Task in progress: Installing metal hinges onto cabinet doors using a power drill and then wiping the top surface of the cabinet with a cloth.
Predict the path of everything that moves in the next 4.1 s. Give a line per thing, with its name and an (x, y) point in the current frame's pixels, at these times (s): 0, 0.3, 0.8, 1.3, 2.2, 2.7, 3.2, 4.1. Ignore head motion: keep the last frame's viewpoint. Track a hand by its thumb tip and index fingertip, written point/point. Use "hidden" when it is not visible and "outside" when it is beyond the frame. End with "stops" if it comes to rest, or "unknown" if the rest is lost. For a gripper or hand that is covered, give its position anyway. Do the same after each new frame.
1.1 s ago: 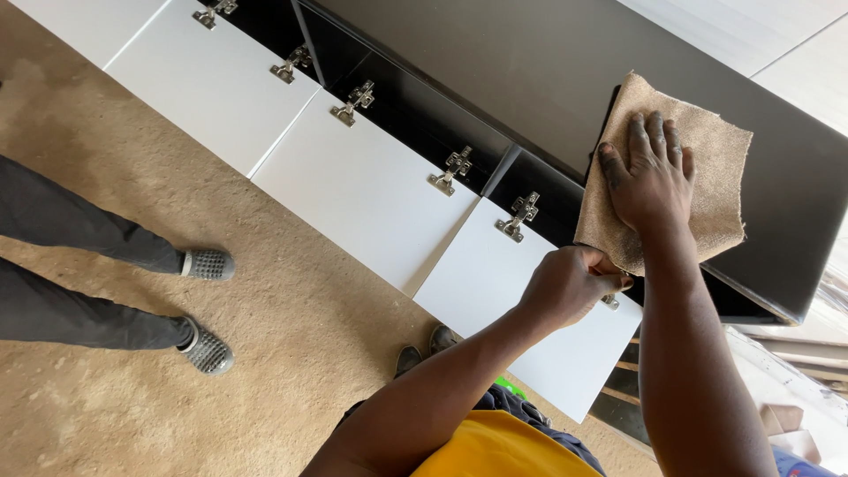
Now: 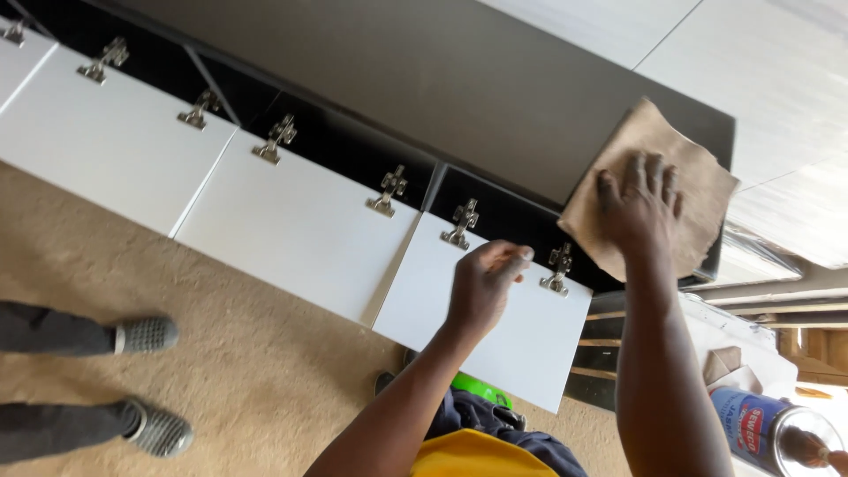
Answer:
beige cloth: (649, 189) (651, 158) (590, 142) (455, 118) (281, 37) (547, 162) (485, 35) (374, 56)
left hand: (527, 251)/(530, 255) (458, 234)/(468, 213) (455, 195)/(458, 171) (523, 155)/(531, 151) (238, 38)/(238, 13) (260, 80)/(277, 88) (160, 39)/(171, 23) (143, 17)/(156, 2)
right hand: (601, 172)/(635, 154) (605, 124)/(638, 126) (543, 133)/(553, 117) (420, 134)/(437, 82) (250, 60)/(269, 18) (508, 145)/(537, 142) (428, 6)/(474, 2) (342, 60)/(344, 41)

